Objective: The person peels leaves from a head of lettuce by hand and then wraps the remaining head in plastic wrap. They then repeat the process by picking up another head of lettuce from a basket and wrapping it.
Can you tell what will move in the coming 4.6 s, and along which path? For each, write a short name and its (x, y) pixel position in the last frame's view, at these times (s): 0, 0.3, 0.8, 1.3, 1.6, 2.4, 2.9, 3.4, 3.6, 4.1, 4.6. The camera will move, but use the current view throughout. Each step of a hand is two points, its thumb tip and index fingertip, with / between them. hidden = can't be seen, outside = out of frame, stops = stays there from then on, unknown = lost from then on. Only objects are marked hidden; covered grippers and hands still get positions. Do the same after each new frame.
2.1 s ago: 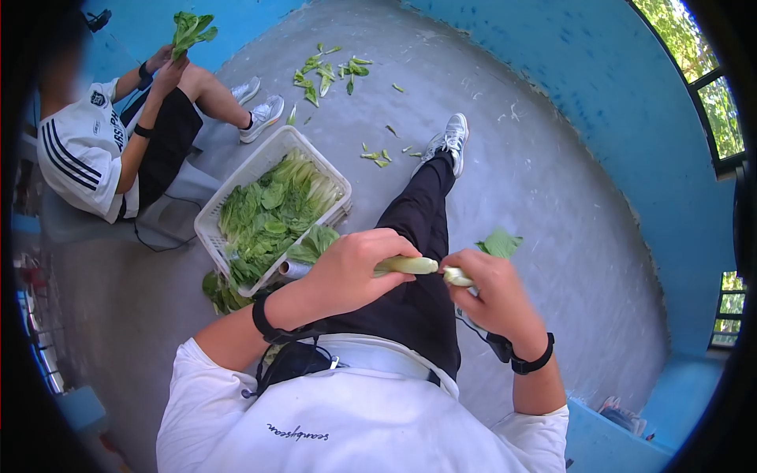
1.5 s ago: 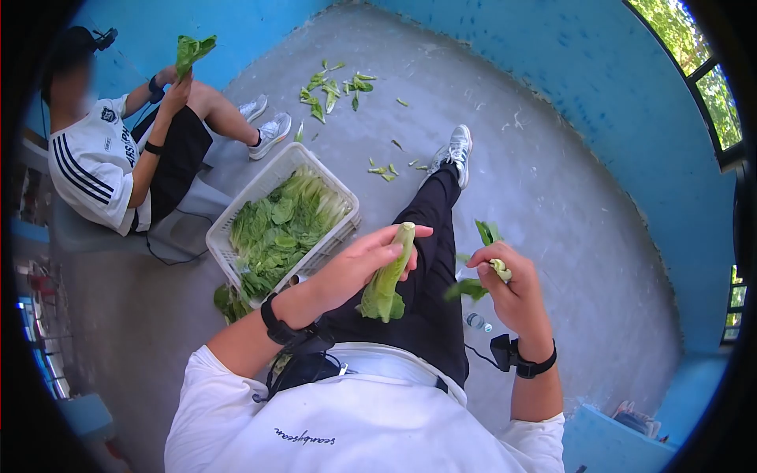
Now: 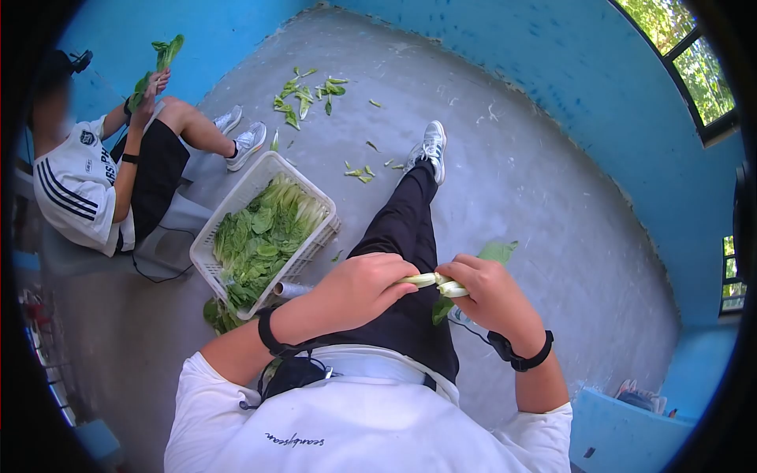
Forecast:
small lettuce head: (416, 280) (398, 280) (384, 301) (389, 300) (390, 280) (345, 281) (365, 292) (380, 306) (391, 304) (387, 277) (360, 289)
bunch of green lettuce leaves: (461, 285) (515, 258) (456, 295) (433, 307) (439, 289) (464, 311) (442, 314) (441, 308) (432, 318) (435, 305) (441, 318)
left hand: (414, 289)/(415, 280) (402, 290)/(403, 279) (391, 268)/(411, 262) (398, 289)/(404, 276) (392, 291)/(397, 276) (358, 283)/(366, 269) (386, 292)/(399, 284) (392, 288)/(399, 277) (395, 295)/(399, 282) (389, 285)/(393, 271) (372, 264)/(386, 259)
right hand: (449, 292)/(441, 273) (498, 254)/(492, 242) (455, 265)/(451, 265) (405, 284)/(412, 271) (406, 287)/(415, 276) (446, 312)/(449, 307) (475, 257)/(465, 262) (426, 281)/(430, 276) (405, 290)/(410, 279) (417, 286)/(419, 276) (442, 274)/(434, 273)

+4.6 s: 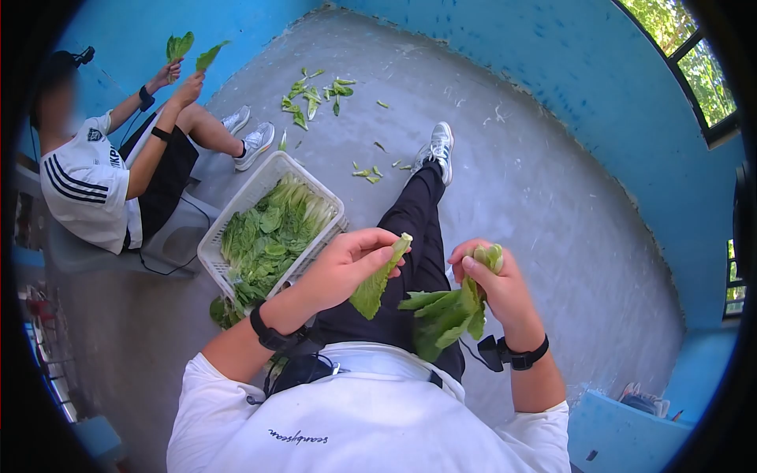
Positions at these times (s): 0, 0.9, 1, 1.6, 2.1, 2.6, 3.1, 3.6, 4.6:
small lettuce head: (378, 278) (404, 285) (402, 283) (392, 243) (418, 241) (401, 262) (419, 255) (415, 242) hidden
bunch of green lettuce leaves: (459, 305) (444, 291) (447, 291) (482, 270) (468, 261) (464, 250) (451, 270) (448, 260) (450, 271)
left hand: (391, 252)/(404, 248) (411, 261)/(415, 250) (411, 263)/(417, 252) (389, 243)/(395, 240) (419, 248)/(426, 244) (412, 240)/(421, 240) (411, 245)/(420, 236) (404, 251)/(406, 242) (442, 253)/(440, 188)
right hand: (460, 261)/(452, 261) (420, 266)/(426, 255) (421, 270)/(427, 259) (465, 266)/(463, 257) (477, 232)/(469, 239) (471, 222)/(463, 231) (438, 236)/(441, 223) (431, 254)/(432, 240) (474, 216)/(467, 217)

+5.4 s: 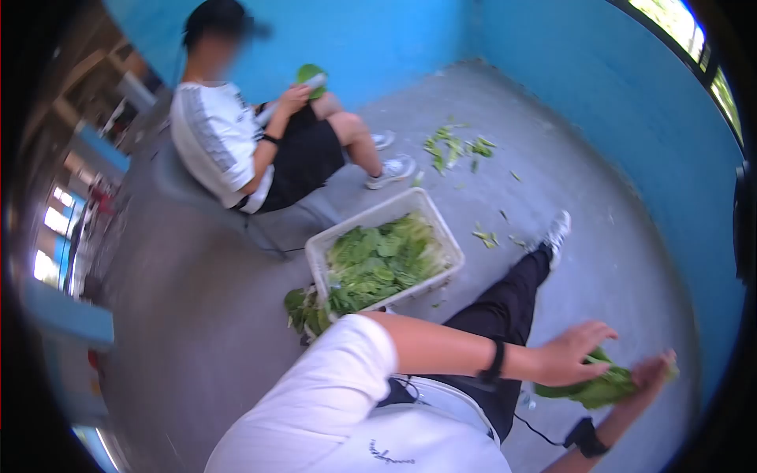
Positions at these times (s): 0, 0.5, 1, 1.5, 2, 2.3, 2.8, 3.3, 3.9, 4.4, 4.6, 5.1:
bunch of green lettuce leaves: (603, 383) (594, 374) (583, 364) (565, 359) (555, 352) (555, 359) (567, 366) (570, 361) (535, 313) (526, 313) (516, 310) (512, 317)
roll of plastic wrap: (390, 316) (390, 316) (390, 316) (390, 316) (390, 316) (390, 316) (392, 317) (399, 313) (462, 269) (494, 302) (475, 308) (461, 304)
left hand: (598, 369)/(611, 334) (652, 371)/(661, 350) (563, 391)/(602, 330) (475, 272)/(482, 249) (377, 274)/(378, 272) (360, 309)/(353, 302) (389, 322)/(380, 310) (396, 317)/(396, 317) (452, 268)/(448, 263) (478, 288)/(478, 285) (460, 268)/(482, 265) (470, 290)/(481, 260)
right hand: (664, 365)/(667, 348) (703, 374)/(693, 371) (649, 336)/(646, 332) (642, 349)/(639, 341) (644, 329)/(635, 329) (642, 333)/(632, 341) (649, 344)/(640, 353) (649, 337)/(642, 338) (515, 306)/(523, 294) (506, 300)/(510, 293) (499, 292)/(503, 294) (505, 291)/(503, 292)

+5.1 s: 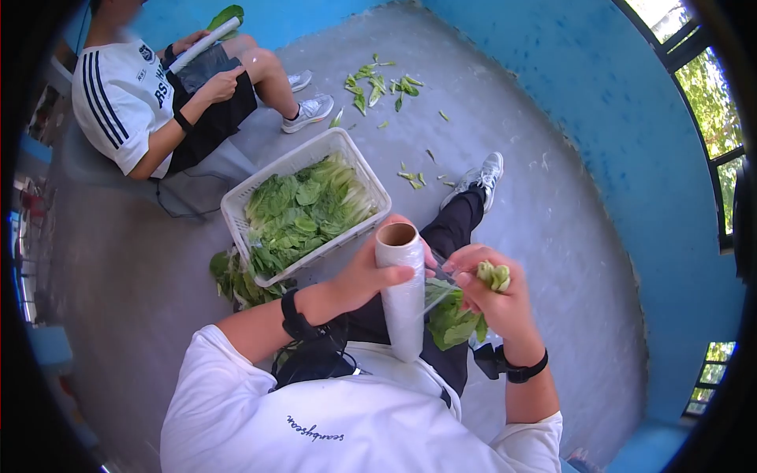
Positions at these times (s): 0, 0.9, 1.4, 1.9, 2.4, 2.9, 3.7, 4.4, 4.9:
bunch of green lettuce leaves: (468, 305) (510, 299) (489, 302) (506, 323) (506, 343) (521, 308) (510, 313) (512, 336) (523, 333)
roll of plastic wrap: (402, 291) (415, 248) (415, 236) (407, 257) (383, 282) (424, 297) (405, 299) (388, 301) (377, 305)
left hand: (413, 274)/(423, 228) (422, 230)/(411, 206) (395, 200)/(393, 187) (381, 210)/(386, 198) (357, 231)/(392, 231) (434, 311)/(447, 261) (402, 280)/(433, 265) (396, 298)/(399, 248) (385, 296)/(397, 261)
right hand: (458, 273)/(456, 274) (492, 280)/(497, 266) (462, 307)/(473, 295) (500, 294)/(504, 294) (493, 314)/(498, 312) (486, 311)/(499, 274) (484, 311)/(499, 309) (487, 322)/(498, 320) (505, 313)/(514, 315)

